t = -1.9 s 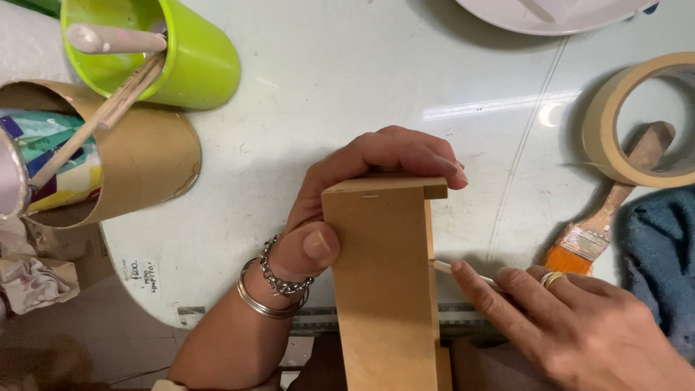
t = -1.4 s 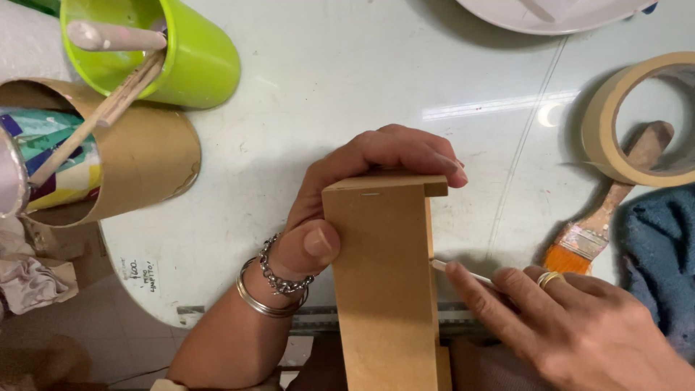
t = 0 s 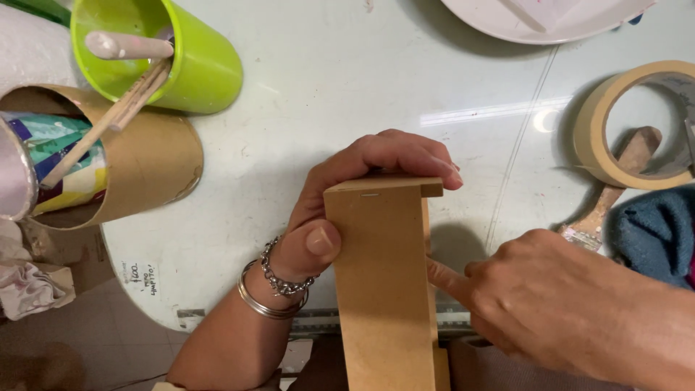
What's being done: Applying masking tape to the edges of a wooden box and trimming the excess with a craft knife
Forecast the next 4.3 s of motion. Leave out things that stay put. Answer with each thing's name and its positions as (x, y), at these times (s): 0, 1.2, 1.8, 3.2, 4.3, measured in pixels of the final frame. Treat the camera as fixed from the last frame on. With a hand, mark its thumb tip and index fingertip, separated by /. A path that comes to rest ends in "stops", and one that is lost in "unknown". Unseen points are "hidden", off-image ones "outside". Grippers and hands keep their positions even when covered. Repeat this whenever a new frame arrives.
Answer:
wooden box tray with handle holes: (386, 292) (380, 284) stops
silver craft knife: hidden (466, 201) (474, 256) (462, 197) (472, 192)
right hand: (480, 301)/(439, 271) (491, 216)/(454, 188) (500, 258)/(452, 234) (494, 207)/(470, 190) (487, 192)/(470, 186)

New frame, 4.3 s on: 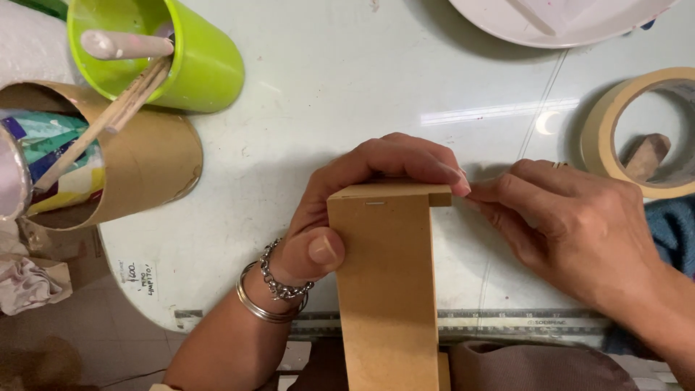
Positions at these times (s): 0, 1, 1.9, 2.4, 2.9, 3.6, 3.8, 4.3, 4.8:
right hand: (495, 199)/(478, 192) (477, 203)/(468, 186) (492, 194)/(483, 178) (444, 192)/(472, 189) (436, 197)/(474, 196) (436, 190)/(474, 196) (417, 200)/(472, 191) (430, 184)/(467, 181) (463, 189)/(485, 181)

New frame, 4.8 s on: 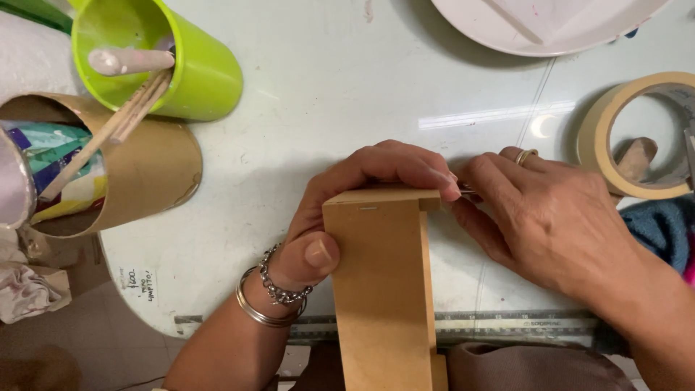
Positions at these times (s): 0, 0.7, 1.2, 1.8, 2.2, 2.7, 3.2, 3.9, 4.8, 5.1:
silver craft knife: (472, 192) (472, 195) (472, 197) (469, 224) (464, 262) (464, 293) (461, 311) (456, 325) (481, 330) (446, 331)
right hand: (454, 193)/(475, 185) (470, 176)/(475, 185) (467, 190)/(451, 185) (471, 219)/(451, 212) (470, 261)/(450, 251) (466, 308)/(448, 284) (478, 318)/(453, 299) (493, 336)/(454, 317) (494, 336)/(465, 319) (471, 346)/(447, 343)

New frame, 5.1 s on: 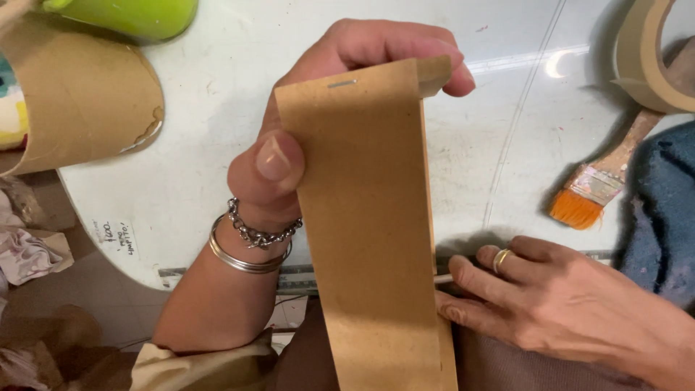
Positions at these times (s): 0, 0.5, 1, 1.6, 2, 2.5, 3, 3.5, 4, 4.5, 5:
silver craft knife: (447, 278) (446, 284) (448, 288) (474, 281) (493, 275) (519, 268) (514, 268) (453, 293) (448, 286) stops
left hand: (286, 151)/(431, 54) (281, 152)/(430, 64) (289, 157)/(435, 73) (292, 161)/(440, 74) (291, 158)/(440, 71) (291, 159)/(443, 74) (299, 158)/(443, 68) (300, 164)/(437, 76) (305, 161)/(443, 77) stops
right hand: (475, 293)/(448, 290) (474, 288)/(446, 290) (469, 306)/(448, 302) (490, 311)/(446, 302) (490, 265)/(441, 262) (465, 270)/(456, 283) (471, 273)/(454, 291) (480, 271)/(451, 260) (498, 286)/(457, 277) (475, 303)/(452, 299) (478, 298)/(445, 295)

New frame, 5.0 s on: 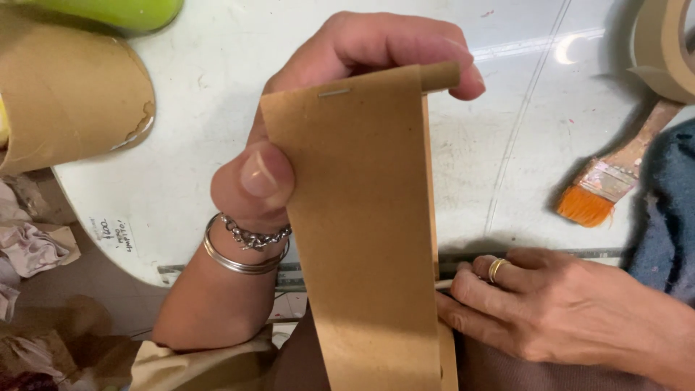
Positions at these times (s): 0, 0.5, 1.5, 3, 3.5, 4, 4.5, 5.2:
silver craft knife: (446, 283) (441, 285) hidden (486, 253) (470, 255) (466, 248) (467, 264) (454, 287)
right hand: (481, 297)/(446, 293) (479, 296)/(444, 290) (484, 284)/(473, 297) (517, 281)/(466, 245) (501, 278)/(451, 244) (517, 277)/(455, 235) (506, 280)/(449, 246) (501, 320)/(452, 277)

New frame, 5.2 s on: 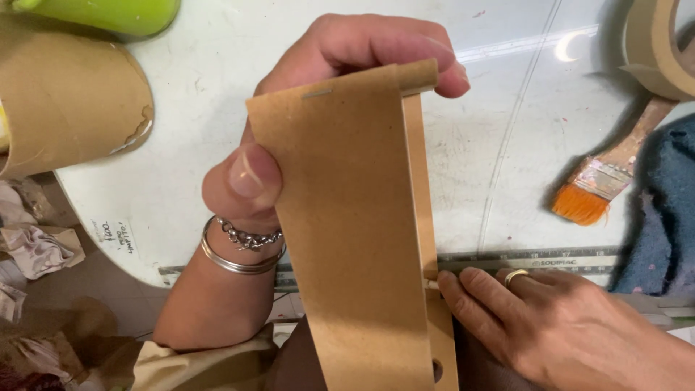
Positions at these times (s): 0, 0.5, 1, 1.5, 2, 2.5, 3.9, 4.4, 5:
wooden box tray with handle holes: (361, 244) (362, 240) (363, 243) (362, 246) (359, 252) (359, 260) outside (410, 376) (439, 310)
silver craft knife: (451, 287) (447, 296) (447, 298) (469, 288) (472, 298) (498, 244) (596, 306) (646, 290) outside
left hand: (260, 158)/(419, 59) (262, 157)/(419, 59) (262, 161)/(419, 56) (252, 159)/(419, 62) (238, 156)/(423, 60) (235, 158)/(428, 61) (230, 300)/(399, 78) outside/(240, 387) (373, 360)/(363, 376)
right hand: (497, 320)/(448, 277) (494, 327)/(442, 285) (491, 332)/(444, 290) (520, 320)/(469, 275) (503, 264)/(447, 245) (465, 243)/(435, 249) (604, 319)/(599, 274) (649, 307)/(657, 300) outside

